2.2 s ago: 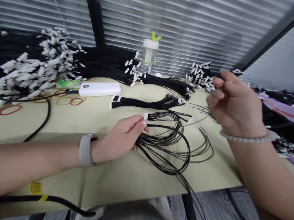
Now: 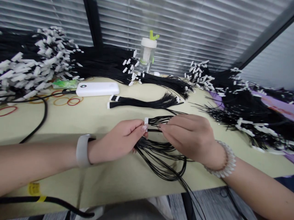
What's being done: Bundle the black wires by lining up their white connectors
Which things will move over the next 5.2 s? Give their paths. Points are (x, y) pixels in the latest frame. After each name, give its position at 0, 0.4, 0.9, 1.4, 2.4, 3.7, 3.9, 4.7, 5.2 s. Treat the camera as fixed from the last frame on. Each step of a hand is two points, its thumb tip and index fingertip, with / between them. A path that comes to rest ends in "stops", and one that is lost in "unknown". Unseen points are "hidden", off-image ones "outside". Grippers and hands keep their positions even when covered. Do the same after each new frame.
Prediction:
looped black wire bundle with white connectors: (159, 147) (159, 147) (159, 147) (159, 149) (156, 133) (154, 138) (156, 135) (159, 143) (158, 144)
left hand: (148, 125)/(144, 139) (148, 125)/(143, 139) (148, 126)/(143, 139) (148, 129)/(143, 141) (137, 110)/(139, 120) (142, 118)/(139, 129) (142, 116)/(140, 127) (144, 120)/(141, 133) (145, 120)/(142, 133)
right hand: (166, 131)/(169, 135) (165, 131)/(171, 135) (164, 130)/(168, 133) (163, 133)/(166, 137) (167, 134)/(187, 138) (150, 141)/(152, 144) (167, 133)/(169, 138) (170, 124)/(168, 110) (169, 126)/(159, 124)

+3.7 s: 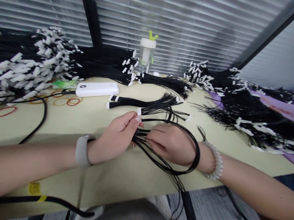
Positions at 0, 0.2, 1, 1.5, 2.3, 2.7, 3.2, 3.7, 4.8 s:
looped black wire bundle with white connectors: (154, 138) (156, 134) (158, 142) (157, 143) (159, 149) (158, 150) stops
left hand: (141, 118)/(139, 128) (141, 115)/(140, 127) (144, 120)/(141, 133) (144, 120)/(142, 133) (147, 120)/(141, 137) stops
right hand: (149, 141)/(151, 144) (166, 132)/(168, 138) (169, 123)/(168, 110) (169, 126)/(158, 123) (165, 129)/(159, 128) (163, 131)/(158, 127) (164, 130)/(159, 129) (163, 131)/(158, 131) (162, 128)/(157, 126)

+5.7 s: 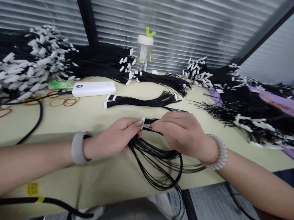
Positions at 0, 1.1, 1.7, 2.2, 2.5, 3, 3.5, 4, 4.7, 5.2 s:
looped black wire bundle with white connectors: (156, 152) (155, 147) (151, 133) (152, 136) (152, 136) (154, 139) (156, 142) (159, 156) (160, 158) (160, 160)
left hand: (145, 120)/(140, 136) (143, 119)/(141, 134) (137, 111)/(137, 123) (137, 114)/(136, 125) (137, 115)/(136, 125) (140, 118)/(138, 128) (137, 118)/(136, 130) (141, 131)/(139, 144) (145, 135)/(141, 147) (145, 137)/(144, 149)
right hand: (162, 128)/(155, 129) (156, 124)/(158, 118) (152, 141)/(159, 145) (152, 148)/(154, 154) (149, 151)/(152, 156) (143, 145)/(148, 149) (175, 126)/(181, 132) (206, 82)/(206, 68) (158, 134)/(158, 139) (157, 136)/(157, 141)

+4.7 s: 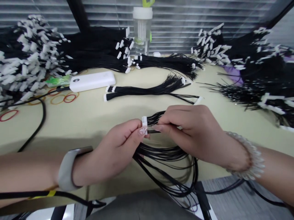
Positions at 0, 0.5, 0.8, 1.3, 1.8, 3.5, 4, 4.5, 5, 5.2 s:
looped black wire bundle with white connectors: (166, 153) (166, 155) (166, 155) (166, 147) (162, 145) (165, 142) (149, 148) (149, 150) stops
left hand: (147, 128)/(143, 141) (148, 130)/(147, 143) (148, 132)/(145, 145) (142, 123)/(142, 136) (140, 119)/(141, 132) (137, 116)/(140, 128) (123, 124)/(125, 139) (124, 125)/(122, 143) (124, 125)/(124, 142) (125, 125)/(125, 142)
right hand: (162, 126)/(163, 131) (161, 128)/(162, 133) (160, 128)/(159, 134) (166, 129)/(173, 110) (168, 162)/(189, 170) (188, 128)/(194, 130) (182, 41)/(169, 33) (155, 116)/(157, 119) (156, 124)/(160, 125) (155, 124)/(159, 127)

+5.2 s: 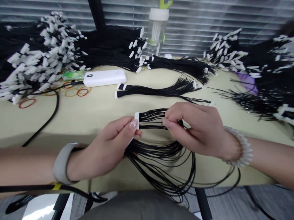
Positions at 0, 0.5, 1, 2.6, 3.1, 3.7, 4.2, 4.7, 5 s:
looped black wire bundle with white connectors: (161, 151) (160, 153) (158, 157) (164, 166) (156, 153) (156, 152) (161, 153) (165, 153) (163, 155)
left hand: (138, 122)/(136, 139) (140, 126)/(138, 142) (143, 127)/(137, 144) (144, 129)/(140, 144) (140, 122)/(137, 137) (141, 123)/(138, 138) stops
right hand: (169, 125)/(172, 128) (164, 127)/(162, 128) (166, 140)/(167, 141) (164, 150)/(179, 135) (157, 164)/(178, 172) (154, 159)/(160, 166) (180, 156)/(188, 163) (243, 34)/(231, 19) (187, 99)/(184, 92)

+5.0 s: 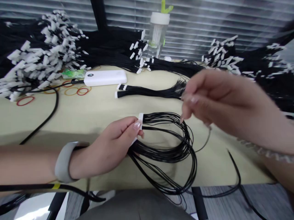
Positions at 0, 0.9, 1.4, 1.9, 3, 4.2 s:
left hand: (141, 124)/(140, 138) (143, 127)/(142, 140) stops
right hand: (187, 101)/(184, 94) (155, 126)/(159, 129) (162, 128)/(163, 132) (162, 131)/(162, 136) (159, 130)/(161, 132) (157, 127)/(161, 123)

